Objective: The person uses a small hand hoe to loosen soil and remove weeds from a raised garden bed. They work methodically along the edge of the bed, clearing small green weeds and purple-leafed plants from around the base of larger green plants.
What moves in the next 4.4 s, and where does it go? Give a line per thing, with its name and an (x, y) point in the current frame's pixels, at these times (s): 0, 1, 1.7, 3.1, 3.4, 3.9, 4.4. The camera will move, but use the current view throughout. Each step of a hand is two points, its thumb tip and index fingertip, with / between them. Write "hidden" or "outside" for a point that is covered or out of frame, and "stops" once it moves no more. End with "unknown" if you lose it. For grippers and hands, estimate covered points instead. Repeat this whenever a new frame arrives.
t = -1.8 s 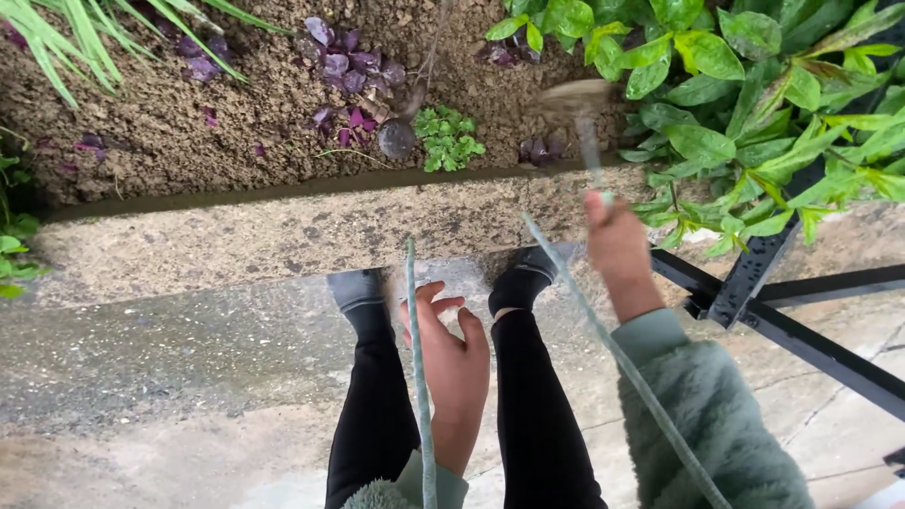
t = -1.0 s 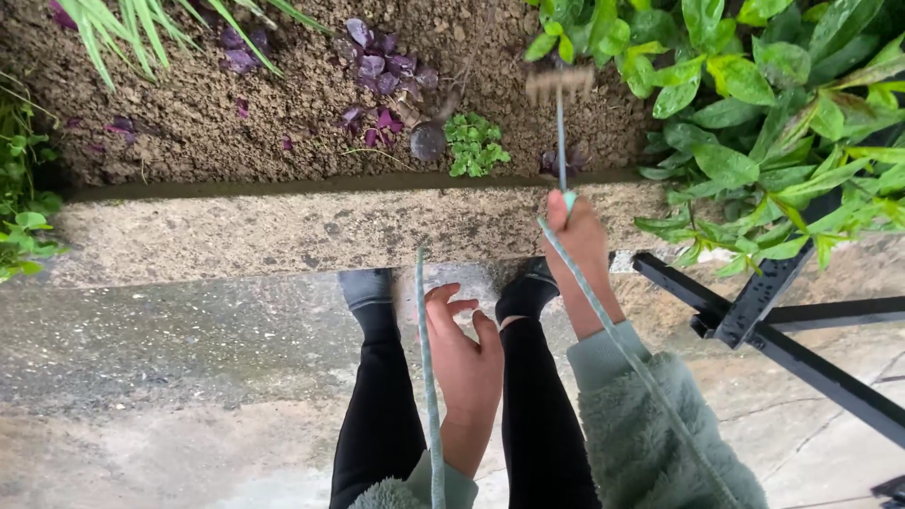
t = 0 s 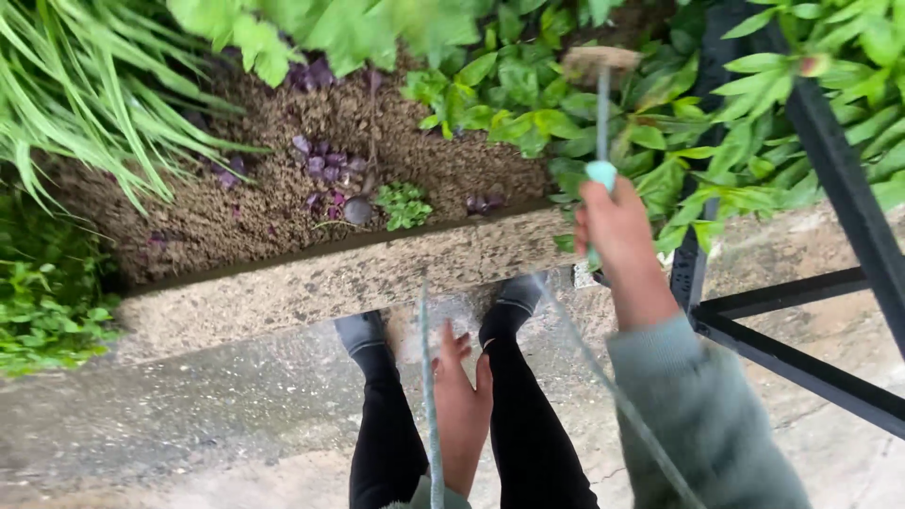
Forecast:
small hand hoe with mint-green handle: (602, 144) (623, 110) (604, 105) (592, 93) (599, 130) (599, 110) (604, 93)
left hand: (482, 358)/(460, 337) (565, 198)/(570, 170) (529, 137)/(547, 98) (516, 147)/(534, 125) stops
right hand: (585, 184)/(591, 187) (625, 114)/(595, 138) (606, 117)/(584, 146) (588, 108)/(570, 127) (595, 142)/(578, 165) (597, 124)/(579, 140) (601, 105)/(582, 122)

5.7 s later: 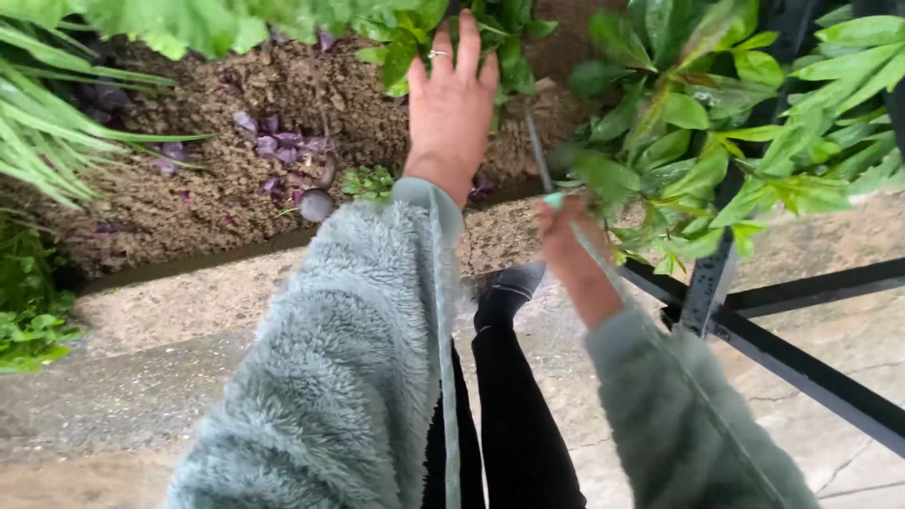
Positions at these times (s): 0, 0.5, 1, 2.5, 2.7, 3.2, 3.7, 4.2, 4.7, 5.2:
small hand hoe with mint-green handle: (542, 164) (539, 163) (566, 143) (527, 77) (438, 70) (477, 52) (488, 46) (648, 163) outside outside
left hand: (459, 102)/(487, 56) (462, 104)/(487, 62) (462, 119)/(486, 73) (541, 242)/(548, 213) (573, 325)/(572, 283) (569, 357)/(563, 324) (568, 349)/(561, 316) (566, 343)/(562, 316) (573, 340)/(565, 309) (550, 331)/(545, 306)
right hand: (559, 186)/(540, 208) (566, 188)/(560, 195) (561, 180)/(562, 193) (541, 120)/(537, 152) (459, 93)/(471, 123) (496, 68)/(522, 110) (504, 70)/(527, 102) (640, 232)/(639, 262) (653, 2)/(635, 11) outside

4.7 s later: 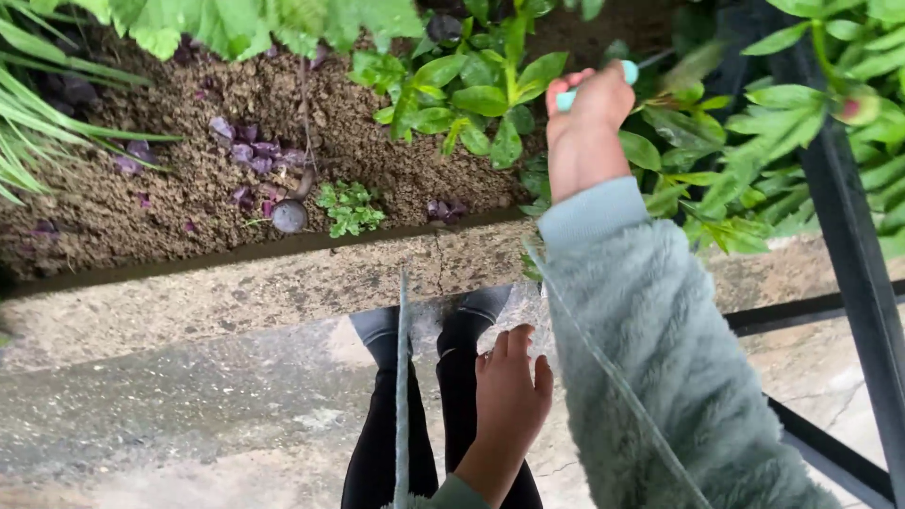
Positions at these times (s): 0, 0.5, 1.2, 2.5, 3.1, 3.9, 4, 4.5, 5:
small hand hoe with mint-green handle: (643, 65) (654, 24) (567, 46) (525, 95) (582, 89) (572, 113) (553, 120) (566, 111) (560, 175)
left hand: (541, 360)/(534, 331) (521, 351)/(516, 328) (530, 346)/(525, 325) (528, 355)/(520, 326) (522, 345)/(516, 323) (527, 349)/(521, 327) (528, 350)/(521, 327) stops
right hand: (611, 65)/(597, 71) (651, 22)/(619, 30) (574, 64)/(545, 76) (541, 106)/(504, 131) (577, 107)/(545, 134) (568, 137)/(540, 166) (562, 142)/(534, 171) (562, 143)/(541, 170) (568, 222)/(584, 233)

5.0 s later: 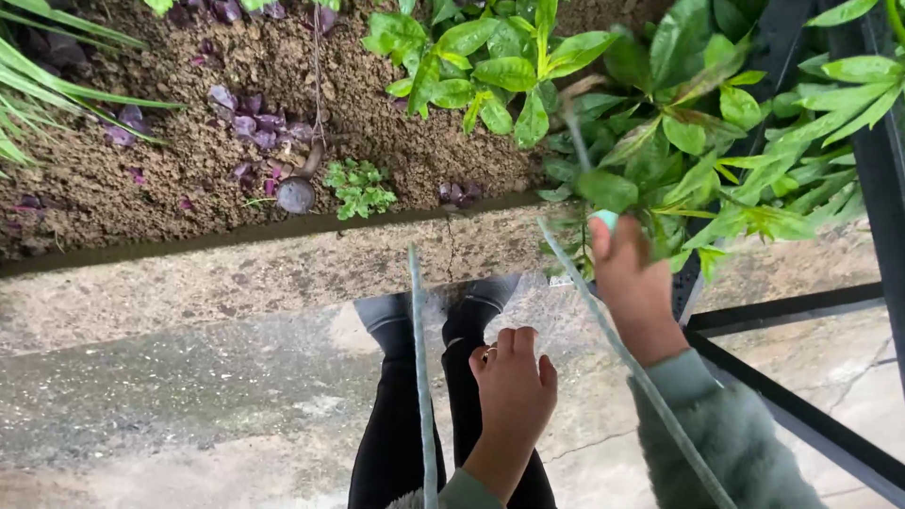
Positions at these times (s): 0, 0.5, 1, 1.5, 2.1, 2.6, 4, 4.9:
small hand hoe with mint-green handle: (588, 175) (577, 103) (615, 62) (598, 75) (575, 158) (566, 228) (577, 240) (493, 217)
left hand: (543, 361)/(535, 338) (541, 362)/(534, 340) (541, 361)/(533, 336) (538, 356)/(530, 332) (529, 378)/(521, 350) (463, 436)/(458, 407) (451, 460)/(438, 425) (429, 453)/(413, 418)
right hand: (596, 226)/(612, 237) (574, 135)/(554, 183) (611, 88)/(589, 108) (588, 110)/(569, 118) (579, 178)/(557, 205) (569, 255)/(547, 282) (577, 277)/(561, 305) (505, 257)/(507, 271)

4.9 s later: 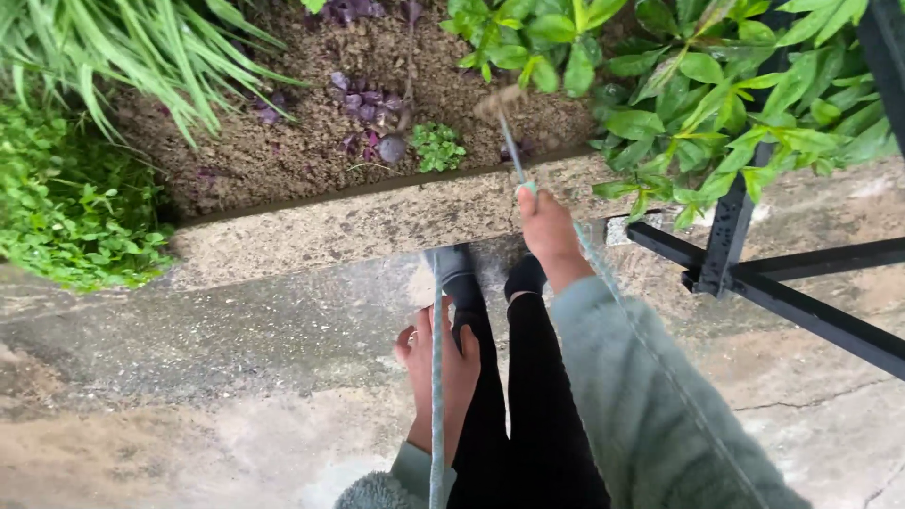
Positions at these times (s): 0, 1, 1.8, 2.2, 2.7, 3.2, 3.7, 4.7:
small hand hoe with mint-green handle: (516, 161) (544, 166) (623, 123) (580, 146) (652, 16) (570, 144) (494, 132) (339, 178)
left hand: (462, 332)/(450, 303) (448, 333)/(433, 302) (455, 331)/(439, 305) (470, 318)/(456, 288) (472, 310)/(457, 281) (465, 314)/(449, 283) (442, 296)/(435, 291) (423, 298)/(405, 282)
right hand: (526, 190)/(530, 212) (548, 205)/(548, 237) (614, 148)/(615, 182) (577, 164)/(558, 182) (649, 33)/(633, 51) (559, 176)/(553, 188) (504, 160)/(507, 168) (357, 189)/(376, 181)

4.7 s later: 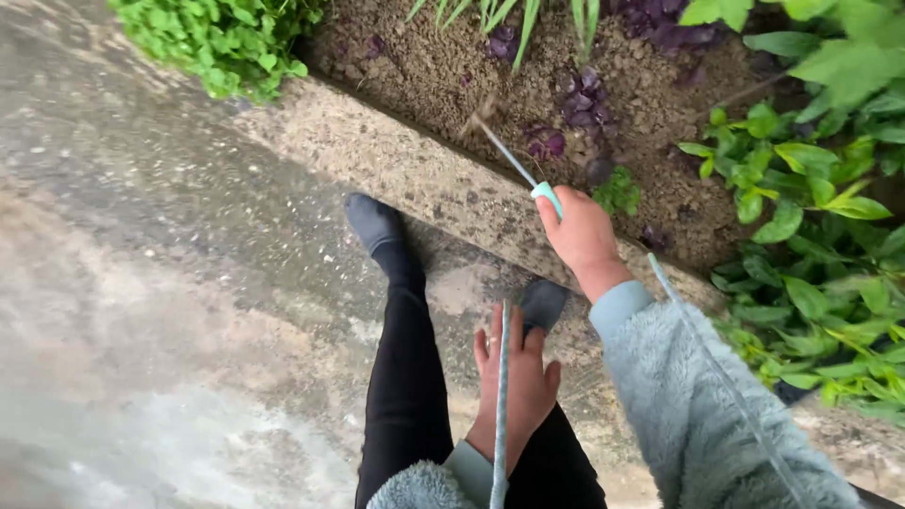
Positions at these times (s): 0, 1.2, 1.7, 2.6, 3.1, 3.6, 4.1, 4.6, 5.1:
small hand hoe with mint-green handle: (522, 171) (431, 36) (514, 26) (560, 41) (641, 71) (609, 33) (612, 56) (638, 100) (687, 110)
left hand: (562, 364)/(541, 331) (551, 360)/(531, 337) (548, 357)/(529, 336) (552, 357)/(533, 340) (555, 359)/(537, 337) (558, 365)/(542, 345) stops
right hand: (539, 200)/(554, 204) (444, 62)/(461, 81) (513, 53)/(526, 79) (563, 72)/(572, 91) (630, 104)/(638, 120) (622, 68)/(618, 94) (612, 93)/(609, 116) (627, 139)/(616, 155) (653, 149)/(665, 145)

